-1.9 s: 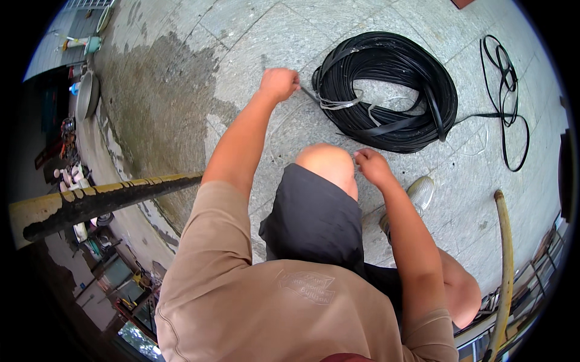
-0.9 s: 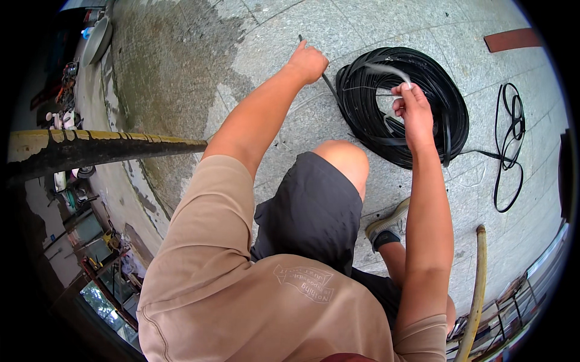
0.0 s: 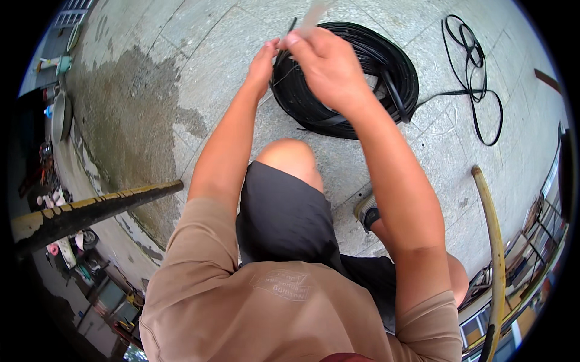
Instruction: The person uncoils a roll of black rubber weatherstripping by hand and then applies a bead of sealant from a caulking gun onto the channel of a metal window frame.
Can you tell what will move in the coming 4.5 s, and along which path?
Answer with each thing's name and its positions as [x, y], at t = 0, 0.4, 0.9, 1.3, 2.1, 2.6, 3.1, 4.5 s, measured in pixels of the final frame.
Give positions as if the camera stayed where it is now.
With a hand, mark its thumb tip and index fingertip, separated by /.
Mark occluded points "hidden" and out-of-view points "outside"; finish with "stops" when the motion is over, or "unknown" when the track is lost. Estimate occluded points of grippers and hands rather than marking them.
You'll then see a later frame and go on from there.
coil of black rubber weatherstripping: [346, 81] [346, 81] [346, 81] [347, 80] [360, 82] [357, 82] [364, 83] [363, 77]
pale plastic tie strap: [297, 34] [294, 44] [262, 70] [288, 71] stops
pale plastic tie strap: [323, 102] [323, 102] [323, 102] [323, 102] [330, 90] [321, 93] [431, 79] [494, 94]
left hand: [272, 43]/[283, 43] [287, 57]/[289, 57] [225, 72]/[228, 72] [217, 79]/[203, 79] [326, 93]/[332, 90] [310, 87]/[321, 88] [461, 65]/[463, 56] [493, 107]/[496, 91]
right hand: [293, 40]/[290, 45] [315, 43]/[312, 25] [337, 109]/[341, 95] [393, 101]/[399, 95] [430, 180]/[432, 170] [425, 189]/[428, 177] [427, 181]/[429, 166] [436, 190]/[444, 186]

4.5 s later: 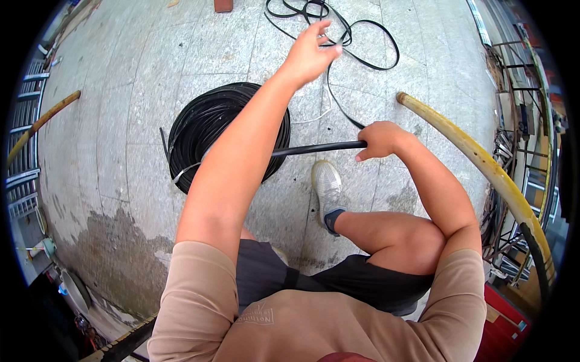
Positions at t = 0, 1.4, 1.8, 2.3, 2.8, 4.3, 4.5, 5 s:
pale plastic tie strap: [339, 32] [270, 107] stops
left hand: [338, 49]/[331, 31] [267, 157]/[255, 146] [269, 153]/[267, 144] [263, 152]/[254, 139] [266, 159]/[251, 138] [269, 166]/[251, 137] stops
right hand: [361, 161]/[370, 149] [365, 157]/[367, 146] [368, 151]/[369, 141] [361, 149]/[364, 138] [366, 149]/[369, 139] [323, 246]/[312, 212] [322, 252]/[309, 218] [323, 259]/[311, 225]

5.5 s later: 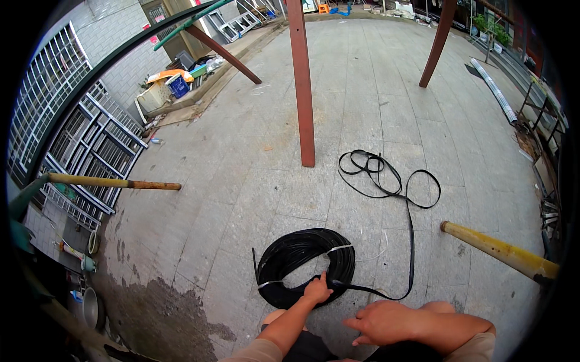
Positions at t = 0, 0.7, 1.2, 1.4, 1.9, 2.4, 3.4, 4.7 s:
right hand: [355, 344]/[346, 324] [355, 345]/[346, 325] [359, 349]/[348, 330] [360, 352]/[350, 332] [364, 349]/[354, 328] [362, 347]/[352, 326] [364, 349]/[355, 330] [354, 321]/[360, 315]

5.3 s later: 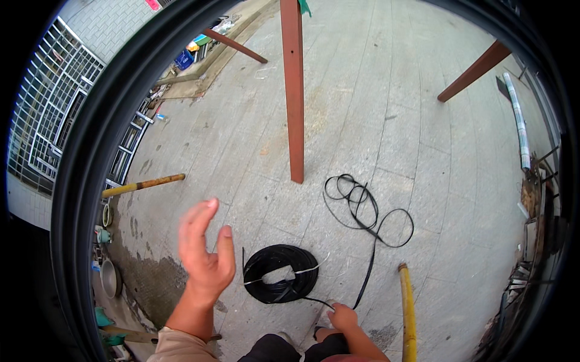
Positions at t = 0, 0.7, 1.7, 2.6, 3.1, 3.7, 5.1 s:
metal window frame: [136, 81] [192, 4] [207, 17] [227, 12] [223, 24] [215, 28] [120, 277]
left hand: [223, 230]/[217, 207] [135, 110]/[106, 66] [134, 133]/[109, 85] [140, 123]/[122, 104] [141, 116]/[137, 95] [154, 61]/[166, 69] [76, 223]/[87, 236]
right hand: [329, 313]/[335, 307] [370, 272]/[378, 262] outside outside outside outside [99, 156]/[114, 149]

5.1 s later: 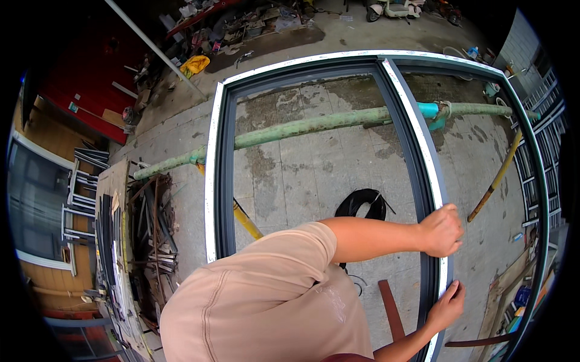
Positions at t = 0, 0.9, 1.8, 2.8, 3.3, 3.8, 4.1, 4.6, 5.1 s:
metal window frame: [437, 199] [438, 208] outside stops
left hand: [458, 243]/[453, 235] [455, 242]/[449, 235] [380, 198]/[388, 191] [339, 227]/[338, 225] [347, 193]/[347, 194] [331, 178]/[330, 180] [296, 170]/[295, 172] [279, 158]/[277, 164] [282, 84]/[283, 87]
right hand: [457, 283]/[458, 283] [454, 284]/[456, 283] [391, 238]/[400, 227] unknown

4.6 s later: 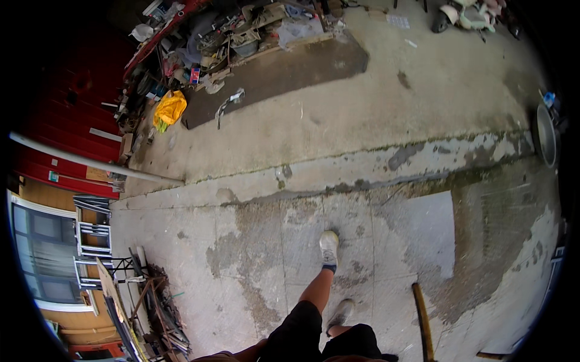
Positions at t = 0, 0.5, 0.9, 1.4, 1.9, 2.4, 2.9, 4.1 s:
left hand: [279, 341]/[277, 344] [278, 241]/[281, 247] [268, 139]/[274, 146] [305, 129]/[304, 134] [269, 45]/[274, 50] [344, 52]/[352, 62] [330, 18]/[335, 28] outside
right hand: [424, 361]/[428, 358] [422, 292]/[427, 294] [454, 173]/[458, 183] [372, 5]/[377, 7] outside outside outside outside

